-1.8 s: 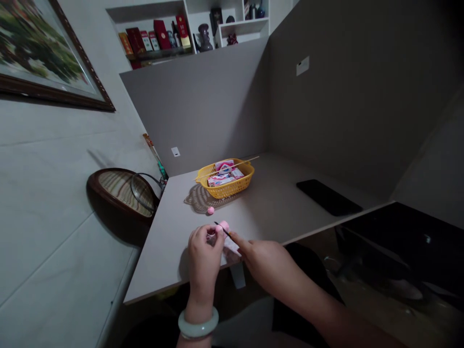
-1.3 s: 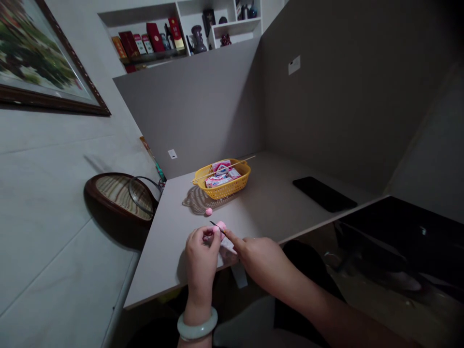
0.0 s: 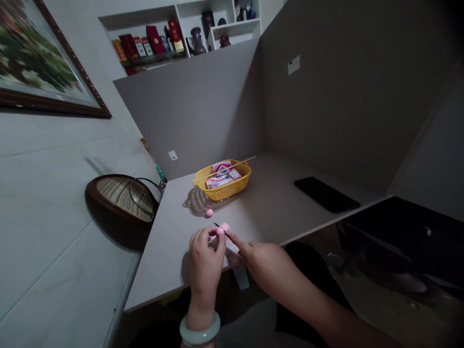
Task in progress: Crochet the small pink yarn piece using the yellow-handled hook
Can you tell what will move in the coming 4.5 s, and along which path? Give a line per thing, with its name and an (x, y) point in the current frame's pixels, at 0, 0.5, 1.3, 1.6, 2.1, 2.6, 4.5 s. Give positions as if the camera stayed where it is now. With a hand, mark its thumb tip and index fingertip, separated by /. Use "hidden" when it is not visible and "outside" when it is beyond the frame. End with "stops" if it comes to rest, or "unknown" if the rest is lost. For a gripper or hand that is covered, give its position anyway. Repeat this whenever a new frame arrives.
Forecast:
yellow-handled hook tool: (229, 236) (229, 237) (239, 247) (228, 238) (231, 240) (236, 247) (230, 239)
right hand: (246, 253)/(228, 230) (253, 255)/(231, 235) (260, 264)/(236, 242) (253, 259)/(230, 237) (254, 262)/(231, 239) (259, 264)/(233, 240) (254, 264)/(232, 233)

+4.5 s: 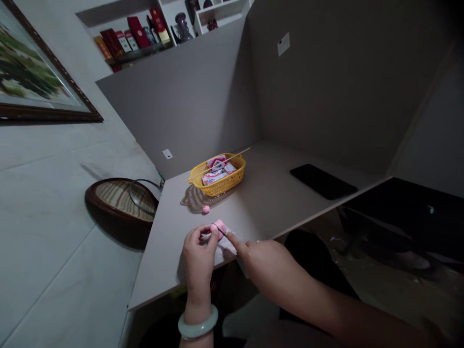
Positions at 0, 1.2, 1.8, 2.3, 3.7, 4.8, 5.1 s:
yellow-handled hook tool: (226, 236) hidden (222, 232) (231, 241) (233, 243) (225, 234) (229, 238)

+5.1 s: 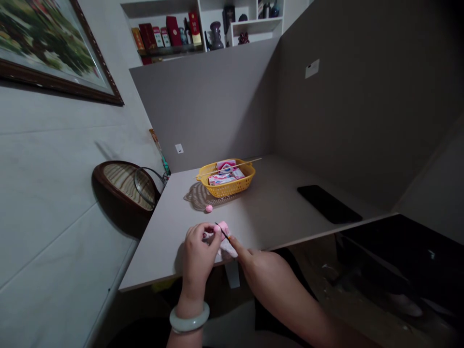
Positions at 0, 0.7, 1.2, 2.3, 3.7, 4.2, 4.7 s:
yellow-handled hook tool: (229, 239) (237, 247) (238, 245) stops
right hand: (255, 264)/(231, 235) (262, 269)/(235, 240) (260, 266)/(235, 238) (260, 264)/(234, 237) (263, 267)/(238, 241) (263, 265)/(238, 239) (259, 264)/(236, 236)

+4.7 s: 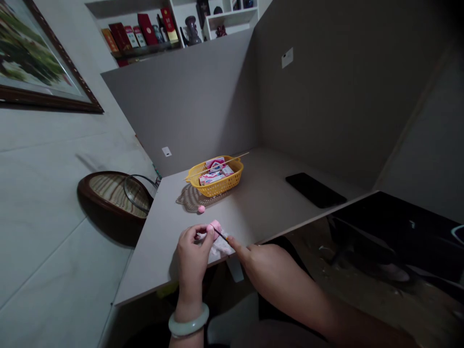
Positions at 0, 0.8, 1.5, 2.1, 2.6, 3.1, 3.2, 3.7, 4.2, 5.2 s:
yellow-handled hook tool: (228, 241) (231, 245) (231, 244) (221, 236) (229, 243) (226, 242) (231, 247) (228, 242) (223, 237) (220, 235)
right hand: (251, 258)/(227, 234) (254, 262)/(229, 239) (255, 263)/(228, 239) (244, 254)/(221, 231) (253, 261)/(226, 237) (255, 264)/(228, 238) (260, 266)/(230, 241) (252, 262)/(225, 236) (248, 259)/(222, 230) (246, 256)/(220, 229)

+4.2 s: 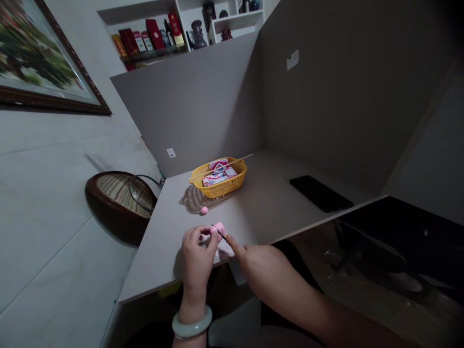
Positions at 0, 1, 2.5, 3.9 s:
yellow-handled hook tool: (226, 239) (223, 237) (235, 248) (230, 233)
left hand: (214, 230)/(212, 233) (213, 231)/(212, 233) (212, 232)/(213, 233) (210, 237)/(207, 215)
right hand: (251, 262)/(225, 231) (249, 259)/(223, 230) (263, 272)/(235, 245) (249, 248)/(228, 229)

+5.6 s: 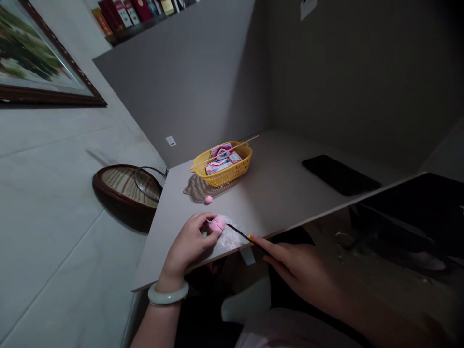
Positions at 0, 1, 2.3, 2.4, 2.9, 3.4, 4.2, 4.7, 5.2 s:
yellow-handled hook tool: (249, 238) (248, 237) (245, 242) (245, 239) (239, 235) (239, 231) (239, 236) (246, 234) (247, 235)
small pink cylindrical piece: (217, 225) (222, 230) (227, 229) (226, 228) (226, 227) (228, 227) (226, 228) stops
left hand: (218, 229)/(219, 218) (221, 235)/(218, 224) (224, 233)/(221, 231) (224, 233)/(222, 231) (224, 233)/(222, 231) (226, 231)/(225, 231) (224, 233)/(223, 233) (219, 237)/(216, 232) (221, 235)/(217, 230)
right hand: (271, 255)/(251, 237) (272, 257)/(251, 238) (274, 263)/(248, 242) (277, 264)/(248, 240) (265, 252)/(239, 231) (264, 246)/(240, 229) (263, 252)/(240, 234) (263, 251)/(247, 233) (267, 255)/(250, 235)

